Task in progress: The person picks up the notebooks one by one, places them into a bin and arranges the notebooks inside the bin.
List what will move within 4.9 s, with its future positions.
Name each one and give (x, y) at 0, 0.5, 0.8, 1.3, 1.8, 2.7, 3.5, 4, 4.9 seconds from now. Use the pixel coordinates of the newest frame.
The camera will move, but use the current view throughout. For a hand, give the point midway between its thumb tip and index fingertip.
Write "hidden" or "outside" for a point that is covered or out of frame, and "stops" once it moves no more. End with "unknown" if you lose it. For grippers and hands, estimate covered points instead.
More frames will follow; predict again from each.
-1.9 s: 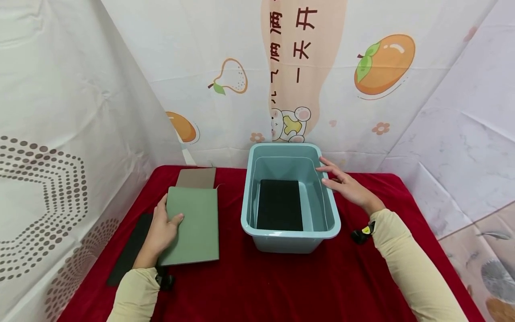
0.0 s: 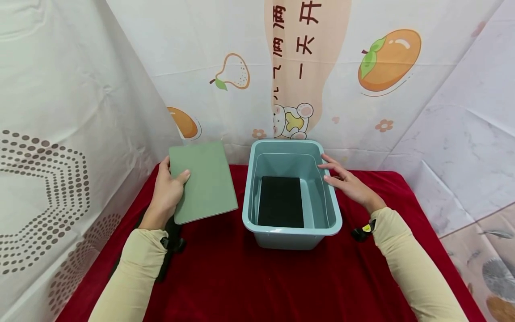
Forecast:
green notebook: (202, 182) (210, 173) (216, 169) (232, 159) (246, 155) (261, 153) (275, 154) (284, 156) (291, 167)
left hand: (173, 161) (182, 152) (189, 147) (205, 135) (221, 132) (238, 129) (252, 129) (260, 132) (268, 140)

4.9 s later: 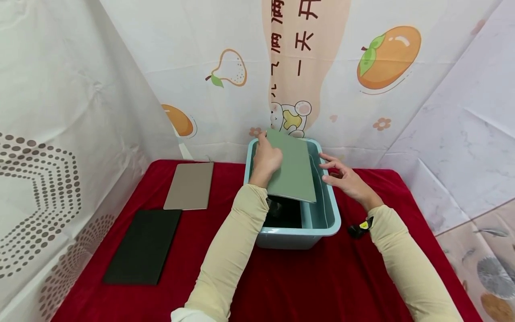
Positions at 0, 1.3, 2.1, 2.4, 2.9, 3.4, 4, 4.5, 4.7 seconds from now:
green notebook: (290, 166) (285, 181) (282, 187) (282, 188) (282, 189) (283, 190) (281, 193) (280, 198) (280, 199)
left hand: (266, 139) (270, 155) (271, 163) (273, 164) (274, 165) (273, 167) (271, 169) (271, 169) (274, 166)

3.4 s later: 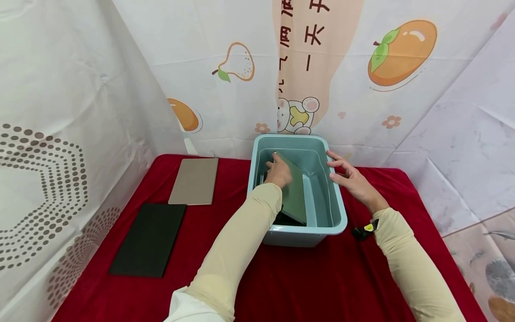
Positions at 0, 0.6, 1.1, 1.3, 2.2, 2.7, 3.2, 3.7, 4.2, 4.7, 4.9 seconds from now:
left hand: (279, 164) (277, 167) (276, 166) (280, 163) (298, 149) (303, 141) unknown

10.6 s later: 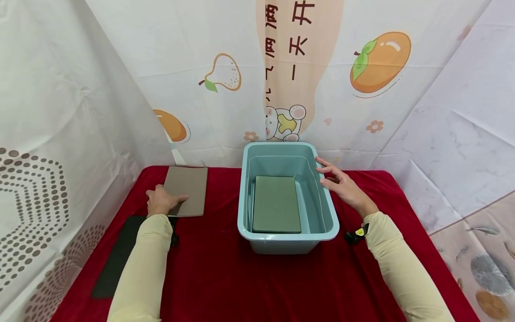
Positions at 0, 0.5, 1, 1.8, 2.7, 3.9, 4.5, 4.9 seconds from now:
taupe notebook: (184, 191) (184, 190) (185, 190) (185, 190) (182, 185) (186, 170) (191, 163) (194, 159)
left hand: (170, 195) (169, 191) (164, 188) (163, 184) (160, 178) (159, 163) (161, 156) (164, 150)

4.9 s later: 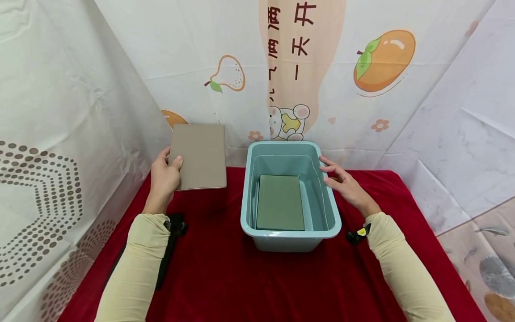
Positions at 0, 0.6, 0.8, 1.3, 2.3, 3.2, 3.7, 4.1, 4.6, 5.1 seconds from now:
taupe notebook: (198, 157) (204, 153) (208, 149) (217, 143) (238, 142) (259, 139) (268, 141) (277, 142) (282, 152) (284, 165)
left hand: (171, 149) (175, 144) (179, 140) (189, 132) (212, 132) (232, 128) (243, 129) (251, 127) (259, 138) (264, 148)

